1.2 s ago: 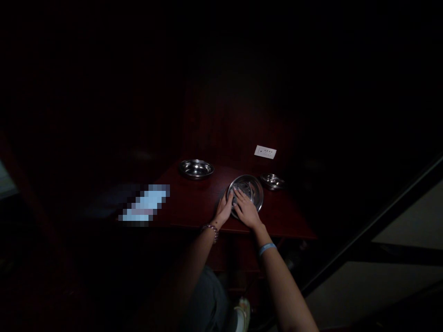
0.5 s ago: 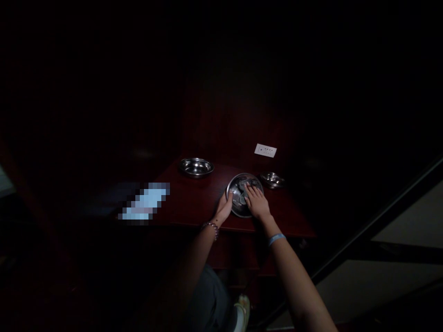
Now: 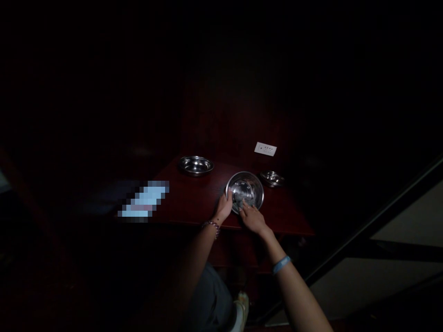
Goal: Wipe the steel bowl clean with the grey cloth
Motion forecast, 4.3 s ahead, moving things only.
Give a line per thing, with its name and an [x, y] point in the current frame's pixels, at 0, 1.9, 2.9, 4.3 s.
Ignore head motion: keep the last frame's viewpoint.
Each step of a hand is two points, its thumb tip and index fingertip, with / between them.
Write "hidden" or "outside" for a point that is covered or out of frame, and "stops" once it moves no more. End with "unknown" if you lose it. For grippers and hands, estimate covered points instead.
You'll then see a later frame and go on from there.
grey cloth: [244, 204] [280, 193] [254, 202] [242, 205]
right hand: [239, 209]/[239, 202] [282, 199]/[274, 193] [251, 208]/[247, 199] [250, 204]/[243, 201]

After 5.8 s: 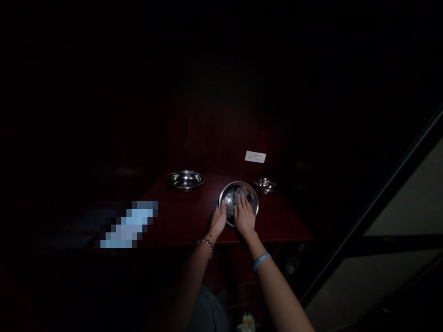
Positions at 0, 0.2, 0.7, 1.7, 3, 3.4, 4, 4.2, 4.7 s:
grey cloth: [239, 201] [240, 202] [237, 201] [235, 202] [235, 215] [258, 206] [253, 205] [251, 205] [247, 214]
right hand: [236, 208]/[239, 196] [234, 209]/[236, 196] [231, 211]/[229, 199] [235, 211]/[229, 199] [232, 210]/[228, 207] [267, 204]/[258, 203] unknown

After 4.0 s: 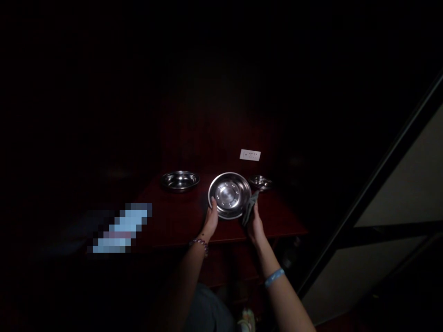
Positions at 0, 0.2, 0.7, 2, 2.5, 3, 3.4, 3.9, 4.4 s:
large steel bowl: [229, 196] [230, 196] [233, 196] [241, 192] [234, 194] [246, 188] [239, 190] stops
grey cloth: [248, 203] [247, 203] [243, 212] [246, 204] [241, 207] [248, 206] [241, 207] [246, 206] [239, 208]
left hand: [213, 198]/[216, 198] [213, 198]/[216, 197] [220, 198]/[219, 192] [236, 210]/[237, 206] [216, 197]/[221, 198] [236, 211]/[231, 202] [232, 205]/[233, 202] [220, 198]/[221, 196] [228, 204]/[229, 201]

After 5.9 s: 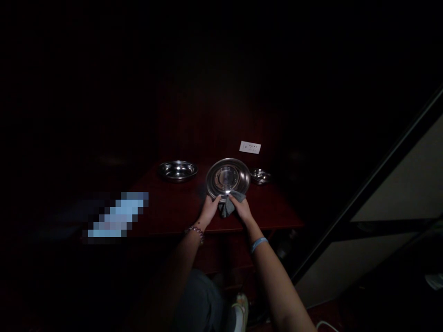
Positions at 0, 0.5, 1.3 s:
grey cloth: [230, 203] [244, 197] [248, 197]
right hand: [230, 196]/[230, 192] [242, 192]/[243, 192] [245, 192]/[246, 193]

